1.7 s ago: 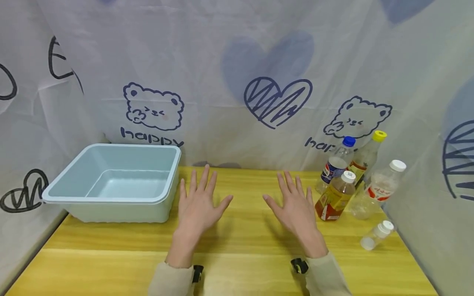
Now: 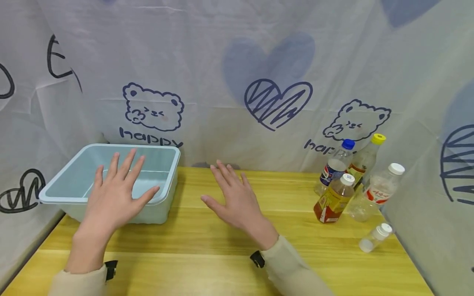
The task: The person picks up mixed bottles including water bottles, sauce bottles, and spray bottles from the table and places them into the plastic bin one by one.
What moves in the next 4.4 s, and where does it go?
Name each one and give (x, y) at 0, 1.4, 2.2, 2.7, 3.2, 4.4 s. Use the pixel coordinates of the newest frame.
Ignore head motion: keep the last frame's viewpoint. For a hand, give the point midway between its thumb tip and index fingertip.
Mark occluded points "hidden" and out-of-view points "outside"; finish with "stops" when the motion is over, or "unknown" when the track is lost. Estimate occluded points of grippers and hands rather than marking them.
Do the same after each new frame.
light blue plastic bin: (116, 183) (116, 183) (117, 183) (118, 183) (122, 185) (155, 188)
left hand: (154, 170) (88, 179) (76, 175) (76, 176) (81, 178) (115, 181)
right hand: (208, 179) (162, 186) unknown

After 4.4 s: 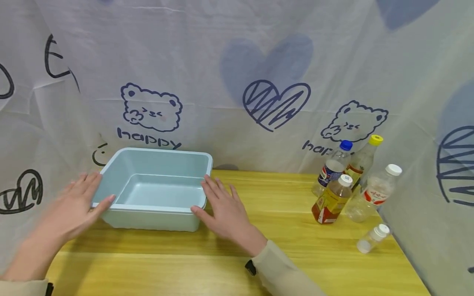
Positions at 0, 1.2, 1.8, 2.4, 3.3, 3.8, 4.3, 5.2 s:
light blue plastic bin: (153, 189) (202, 198) (225, 204) (244, 209) (251, 211) stops
left hand: (112, 182) (158, 195) (178, 206) (194, 210) (206, 208) stops

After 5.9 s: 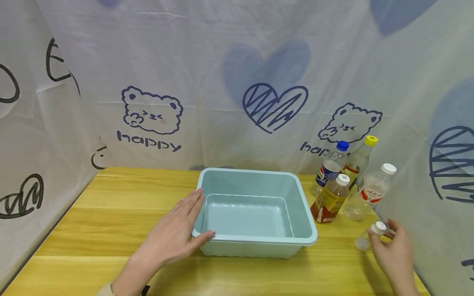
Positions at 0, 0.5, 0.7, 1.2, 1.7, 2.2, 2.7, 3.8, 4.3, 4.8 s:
small clear bottle with white cap: (370, 236) (369, 236) (370, 235) (370, 235) (368, 230) (362, 216) (351, 199) (307, 173) (281, 169) (259, 175)
right hand: (372, 221) (371, 223) (371, 223) (371, 222) (370, 216) (364, 203) (354, 186) (307, 159) (278, 158) (254, 163)

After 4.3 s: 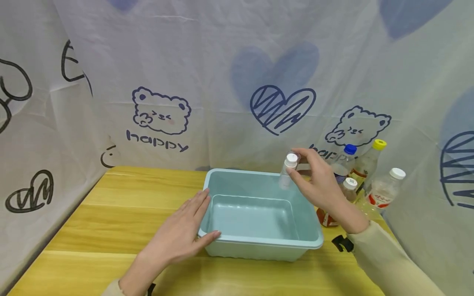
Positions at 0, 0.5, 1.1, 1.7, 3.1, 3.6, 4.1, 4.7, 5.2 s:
small clear bottle with white cap: (288, 171) (266, 176) (244, 177) (229, 190) (220, 198) stops
right hand: (285, 160) (260, 165) (239, 166) (226, 180) (218, 188) (219, 184) (223, 172) (240, 159) (270, 152)

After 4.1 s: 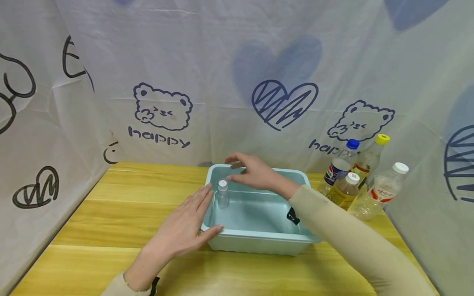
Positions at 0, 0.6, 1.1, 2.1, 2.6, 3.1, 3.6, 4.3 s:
right hand: (225, 168) (242, 155) (272, 148) (331, 157) (354, 168) (348, 176) (340, 181) (340, 182)

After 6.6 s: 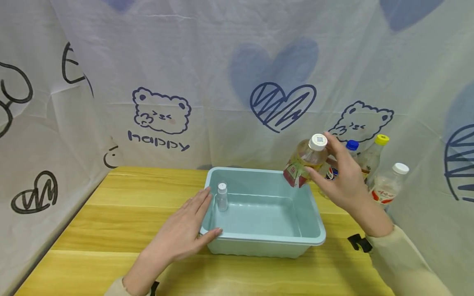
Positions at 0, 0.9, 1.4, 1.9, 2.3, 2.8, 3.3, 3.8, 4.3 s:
iced tea bottle with yellow and red label: (305, 162) (265, 172) (253, 180) (244, 183) (243, 191) (240, 196) stops
right hand: (311, 153) (263, 157) (249, 162) (241, 168) (243, 175) (242, 181) (241, 181) (238, 172) (240, 160)

